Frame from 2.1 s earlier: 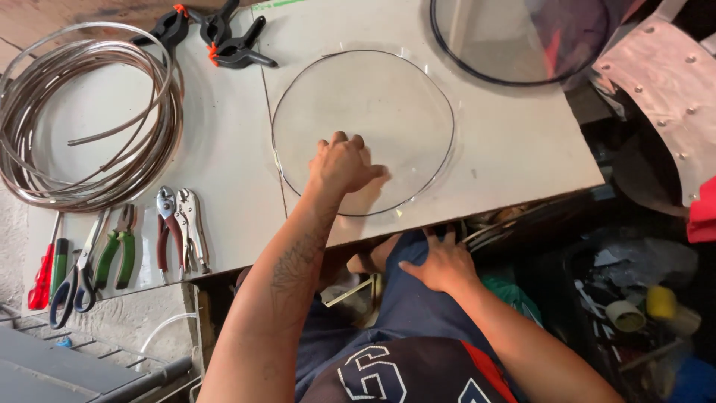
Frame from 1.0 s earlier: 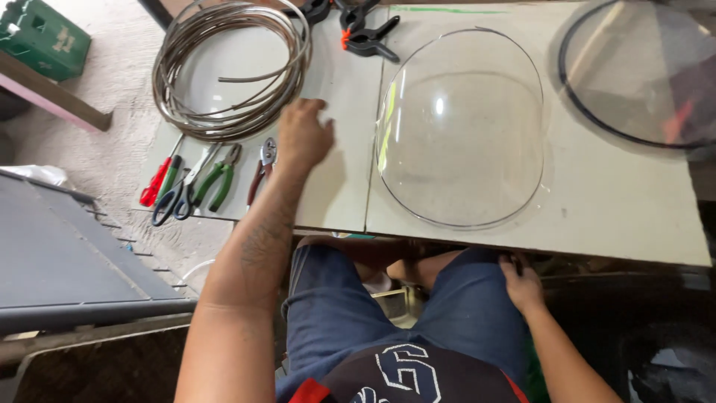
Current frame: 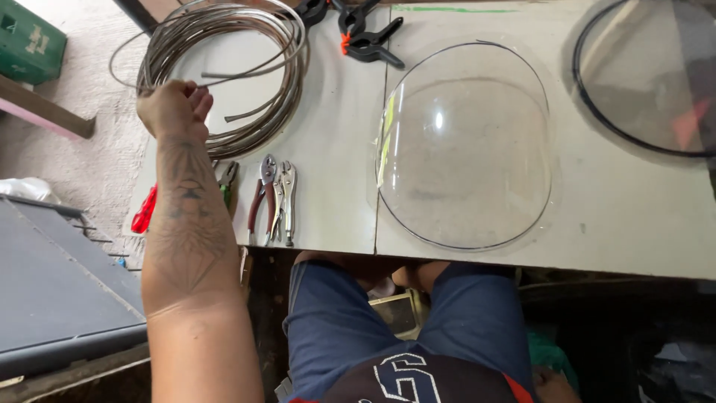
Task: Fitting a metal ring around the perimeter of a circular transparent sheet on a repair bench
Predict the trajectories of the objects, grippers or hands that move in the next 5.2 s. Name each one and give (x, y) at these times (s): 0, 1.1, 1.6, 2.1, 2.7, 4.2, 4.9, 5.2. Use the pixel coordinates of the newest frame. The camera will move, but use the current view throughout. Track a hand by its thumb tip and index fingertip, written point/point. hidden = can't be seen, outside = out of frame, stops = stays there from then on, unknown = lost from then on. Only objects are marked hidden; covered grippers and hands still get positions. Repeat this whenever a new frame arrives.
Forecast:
round transparent plastic sheet: (464, 146) (464, 146) (458, 169) (465, 172) (466, 167) (464, 176) (455, 172) (464, 168)
thin brown wire ring: (201, 47) (468, 115) (464, 153) (467, 148) (478, 134) (462, 167) (462, 176) (472, 171)
left hand: (186, 92)/(170, 87) (404, 196)/(385, 179) (400, 210)/(383, 198) (371, 171)/(369, 166) (384, 170)/(378, 160) (385, 205)/(372, 183) (381, 212)/(364, 194) (404, 228)/(398, 209)
right hand: (534, 370)/(529, 369) (516, 238)/(542, 214) (494, 240)/(514, 219) (492, 247)/(512, 222) (489, 248)/(527, 223) (493, 254)/(521, 245) (501, 262)/(518, 242) (509, 265)/(516, 247)

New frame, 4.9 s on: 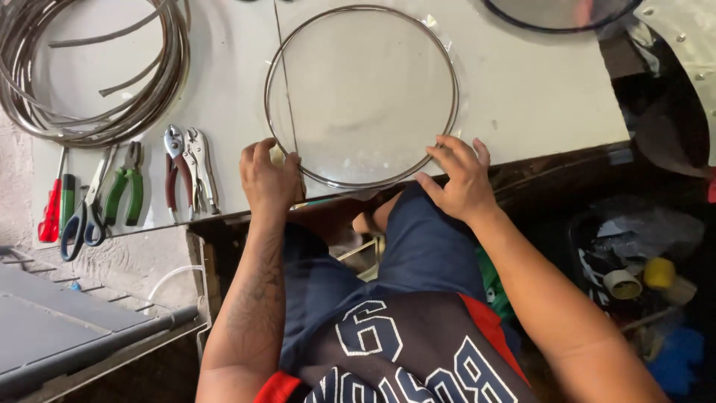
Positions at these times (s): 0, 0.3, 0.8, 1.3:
left hand: (295, 154)/(273, 140) (315, 162)/(300, 143) (363, 192)/(360, 179) (363, 185)/(359, 181)
right hand: (417, 173)/(428, 149) (422, 173)/(424, 154) (395, 201)/(391, 177) (390, 188)/(392, 179)

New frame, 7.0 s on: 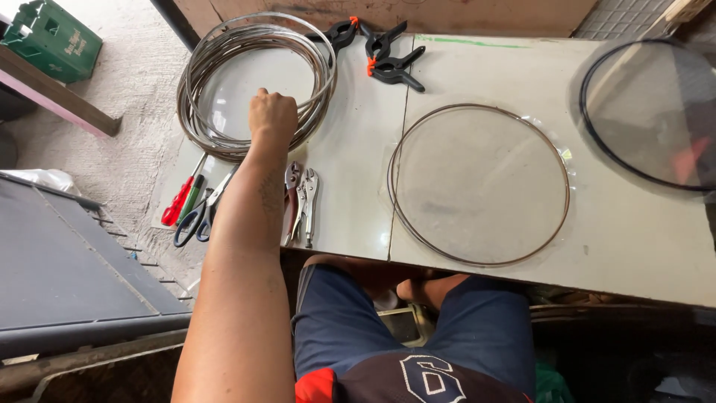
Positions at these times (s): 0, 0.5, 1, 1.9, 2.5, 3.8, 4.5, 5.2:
open silver metal channel ring: (263, 78) (250, 42) (226, 42) (460, 114) (549, 127) (525, 263) outside outside
left hand: (285, 114)/(283, 119) (264, 100)/(264, 97) (204, 55)/(208, 51) (368, 189)/(377, 184) (415, 232)/(411, 210) (389, 174)/(391, 161) (539, 181)/(518, 170) (466, 232)/(479, 266)

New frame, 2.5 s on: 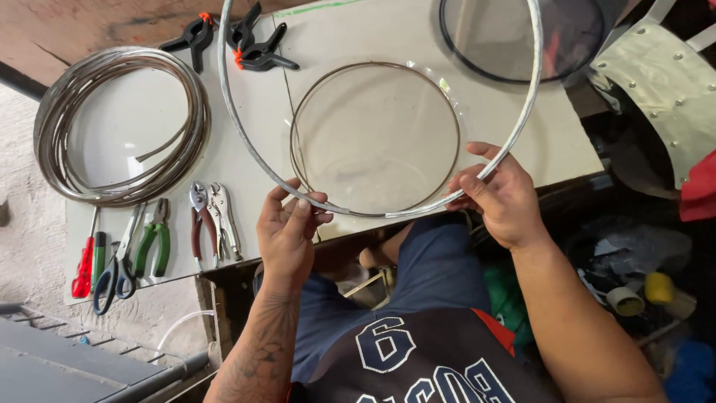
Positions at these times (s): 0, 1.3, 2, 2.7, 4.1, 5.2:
open silver metal channel ring: (380, 62) (407, 194) (525, 185) (531, 149) (426, 103) (415, 96)
left hand: (304, 203)/(297, 184) (241, 158)/(245, 144) (350, 116)/(334, 112) (359, 185)/(387, 211) (316, 193)/(311, 174) (316, 194)/(307, 179)
right hand: (465, 179)/(471, 147) (458, 115)/(456, 102) (423, 173)/(444, 104) (565, 124)/(525, 99) (565, 135)/(572, 94) (570, 126)/(554, 110)

